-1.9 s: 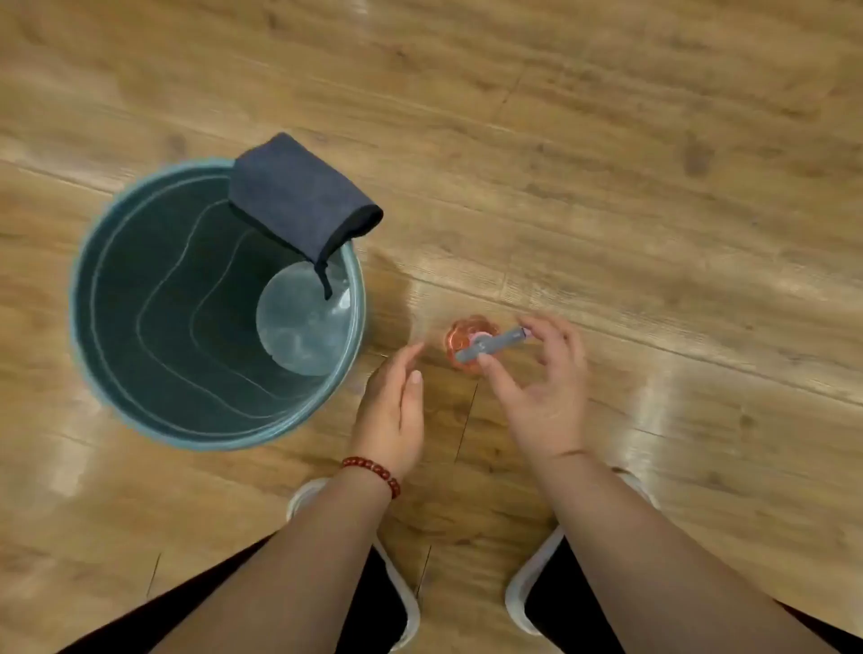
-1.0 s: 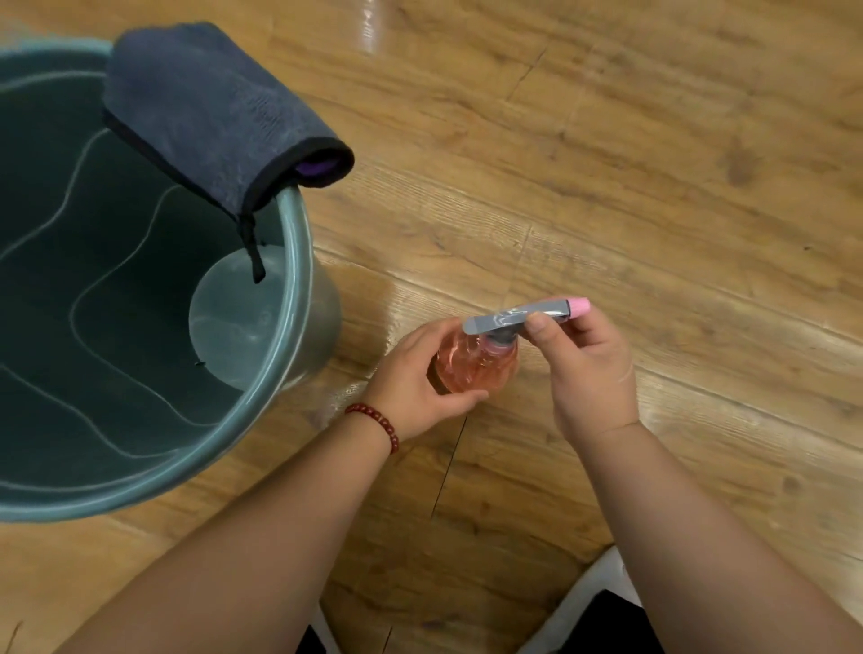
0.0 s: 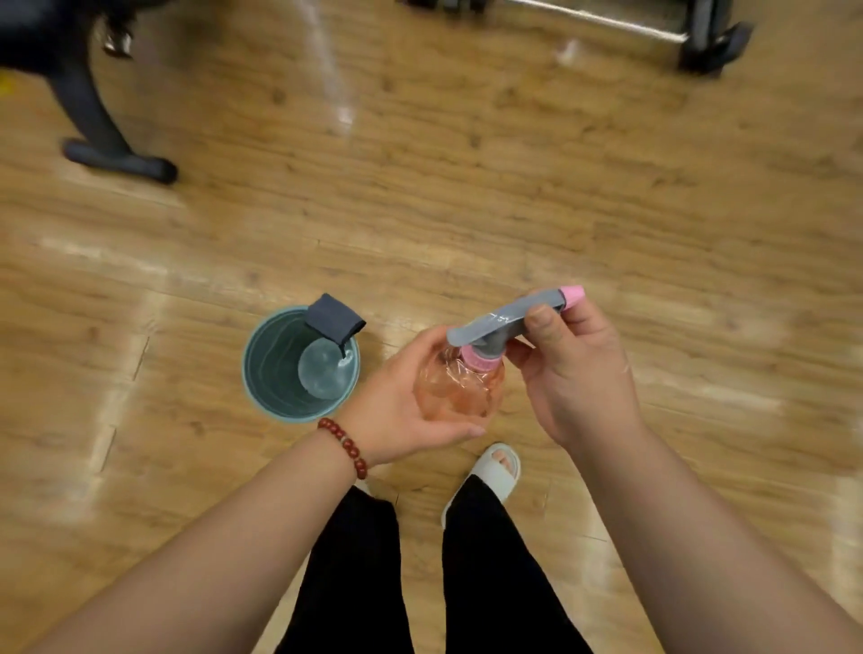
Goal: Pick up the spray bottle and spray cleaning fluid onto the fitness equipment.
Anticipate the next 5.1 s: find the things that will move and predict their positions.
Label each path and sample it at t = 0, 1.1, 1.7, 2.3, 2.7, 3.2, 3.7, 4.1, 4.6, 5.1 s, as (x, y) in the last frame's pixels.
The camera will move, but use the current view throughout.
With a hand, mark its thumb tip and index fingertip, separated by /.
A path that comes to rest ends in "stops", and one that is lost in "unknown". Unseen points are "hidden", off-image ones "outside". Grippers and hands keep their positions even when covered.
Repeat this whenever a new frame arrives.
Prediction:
pink spray bottle with grey trigger head: (468, 373) outside outside outside outside outside outside outside outside outside
left hand: (483, 428)/(472, 333) outside outside outside outside outside outside outside outside outside
right hand: (532, 315)/(514, 306) outside outside outside outside outside outside outside outside outside

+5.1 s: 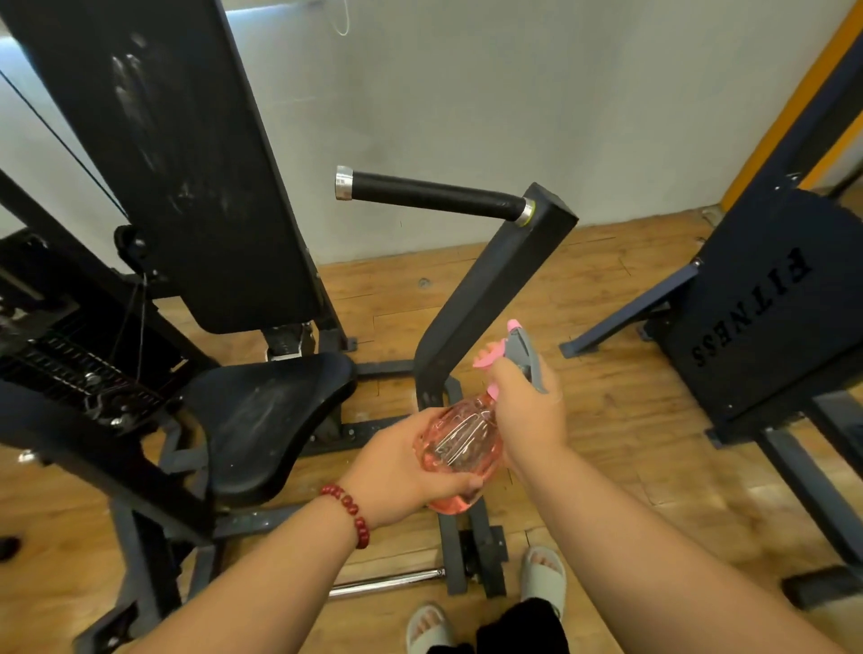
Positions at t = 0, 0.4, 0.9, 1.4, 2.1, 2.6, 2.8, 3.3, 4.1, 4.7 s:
pink spray bottle with grey trigger head: (468, 432) (423, 459) (407, 511) (429, 572) (426, 611) (414, 613) (411, 612) (409, 620) (358, 632) outside
left hand: (482, 486)/(470, 423) (433, 512)/(422, 452) (415, 562)/(407, 504) (438, 624)/(426, 562) (430, 652)/(421, 618) (417, 647)/(412, 618) (415, 642)/(410, 619) (409, 646)/(405, 625) outside/(354, 639) outside
right hand: (489, 360)/(493, 350) (447, 396)/(451, 369) (420, 441)/(425, 420) (436, 496)/(444, 469) (433, 557)/(444, 528) (425, 569)/(433, 546) (424, 569)/(431, 550) (421, 577)/(425, 567) (362, 598)/(367, 578) (410, 630)/(413, 622)

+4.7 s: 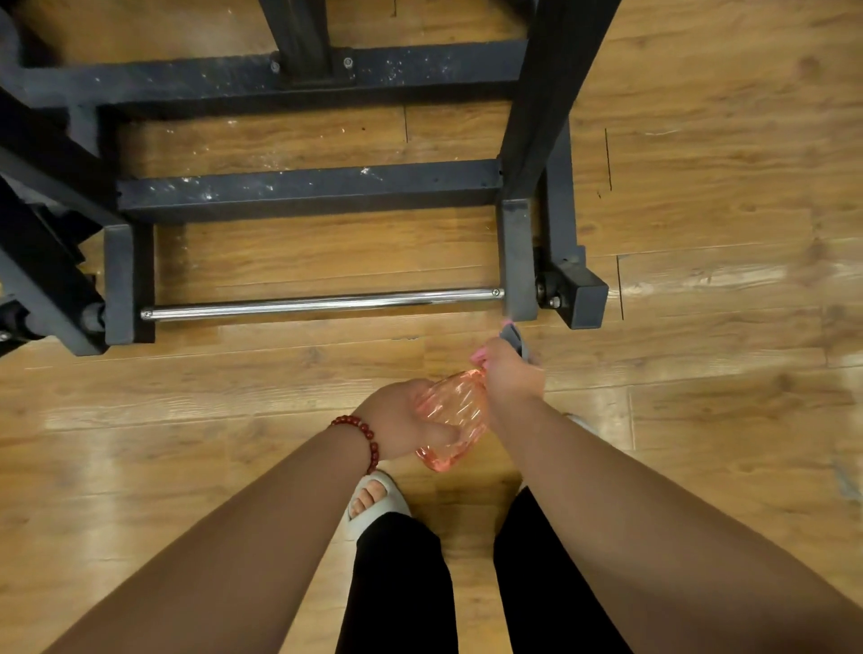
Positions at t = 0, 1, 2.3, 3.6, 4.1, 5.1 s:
pink spray bottle with grey trigger head: (458, 403) (574, 402) (358, 439) outside outside outside
left hand: (462, 433)/(453, 404) (583, 434)/(555, 401) (365, 470)/(358, 445) outside outside outside
right hand: (476, 353)/(480, 342) (598, 376)/(603, 355) (361, 379)/(358, 349) outside outside outside

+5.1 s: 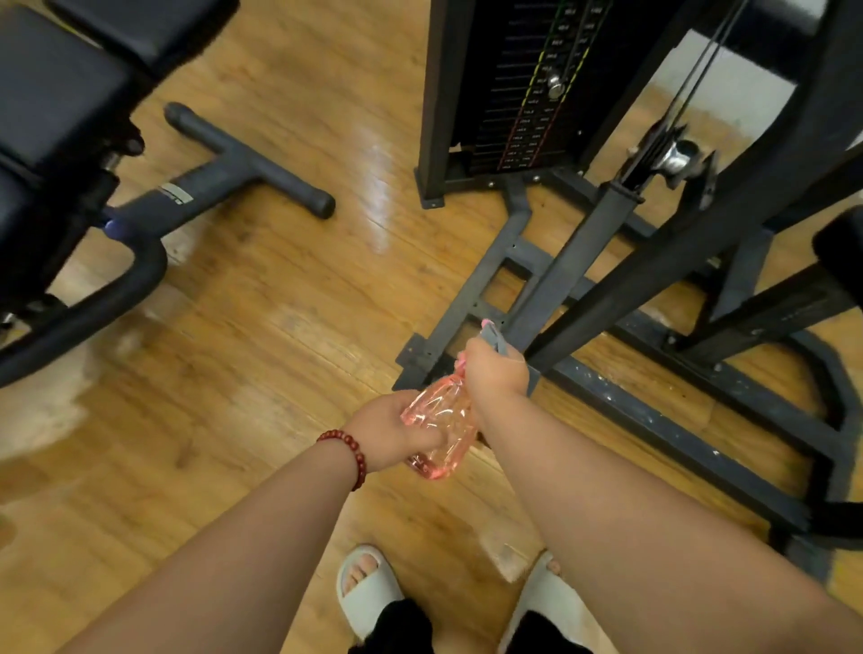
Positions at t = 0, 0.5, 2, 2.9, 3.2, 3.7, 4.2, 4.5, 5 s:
pink spray bottle with grey trigger head: (446, 411) (455, 343) (472, 202) (585, 213) (660, 210) outside outside outside hidden
left hand: (453, 435)/(449, 414) (457, 367)/(452, 344) (455, 218)/(481, 209) (560, 231)/(579, 216) (645, 233)/(647, 211) outside/(858, 179) outside outside unknown
right hand: (475, 342)/(481, 335) (491, 290)/(502, 273) (546, 173)/(556, 150) (685, 193)/(734, 172) (770, 164)/(829, 154) outside outside unknown

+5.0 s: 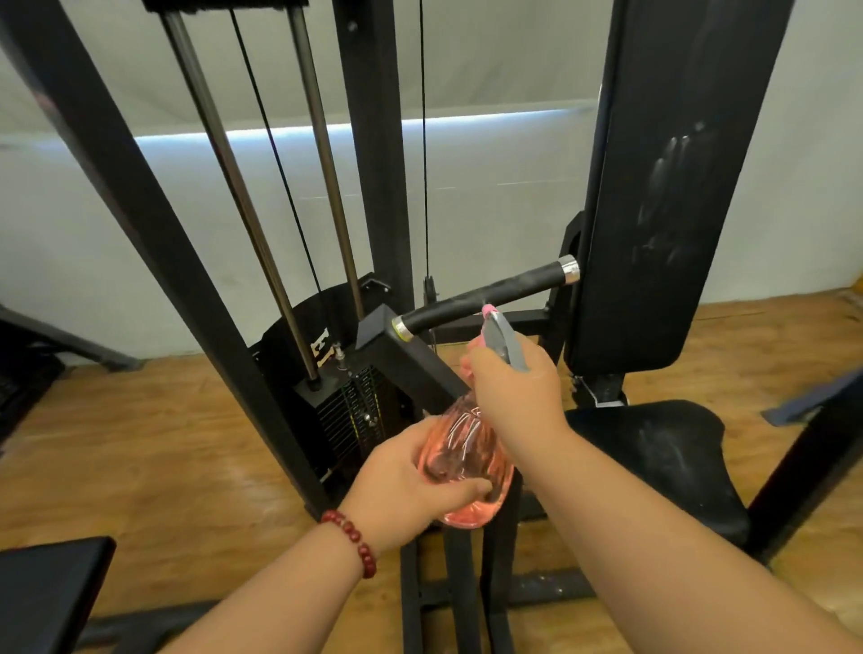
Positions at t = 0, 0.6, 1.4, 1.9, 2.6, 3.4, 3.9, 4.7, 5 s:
pink spray bottle with grey trigger head: (467, 441) (593, 422) (755, 487) (674, 540) (661, 528) (696, 545) (835, 577) (770, 463) (725, 399)
left hand: (487, 489)/(474, 430) (615, 470)/(592, 411) (798, 529)/(755, 489) (701, 579)/(674, 551) (684, 564)/(660, 526) (719, 577)/(689, 550) outside/(831, 591) (799, 484)/(763, 470) (748, 415)/(716, 400)
right hand: (476, 348)/(473, 360) (605, 324)/(602, 331) (736, 404)/(729, 407) (668, 465)/(672, 460) (658, 464)/(668, 457) (697, 486)/(713, 478) (816, 511)/(816, 493) (762, 413)/(761, 411) (728, 359)/(729, 351)

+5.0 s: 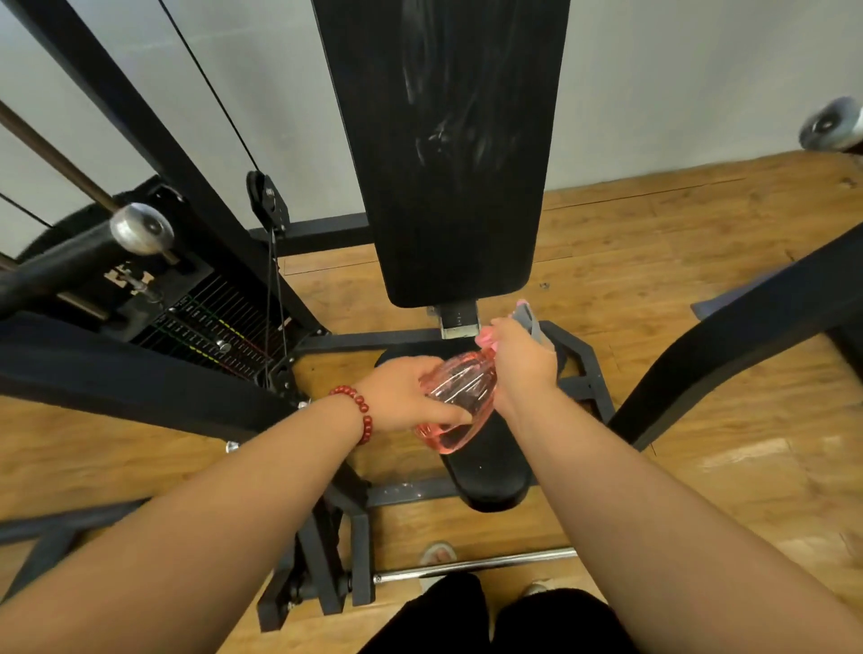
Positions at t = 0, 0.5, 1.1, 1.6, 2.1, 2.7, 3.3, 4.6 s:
pink spray bottle with grey trigger head: (464, 384) (454, 301) (480, 213) (461, 44) outside outside outside (454, 182)
left hand: (471, 414)/(461, 382) (477, 329)/(449, 278) (521, 236)/(462, 178) (512, 83)/(442, 3) outside outside outside (476, 227)/(442, 152)
right hand: (488, 326)/(495, 313) (467, 219)/(474, 212) (466, 53)/(472, 42) outside outside unknown

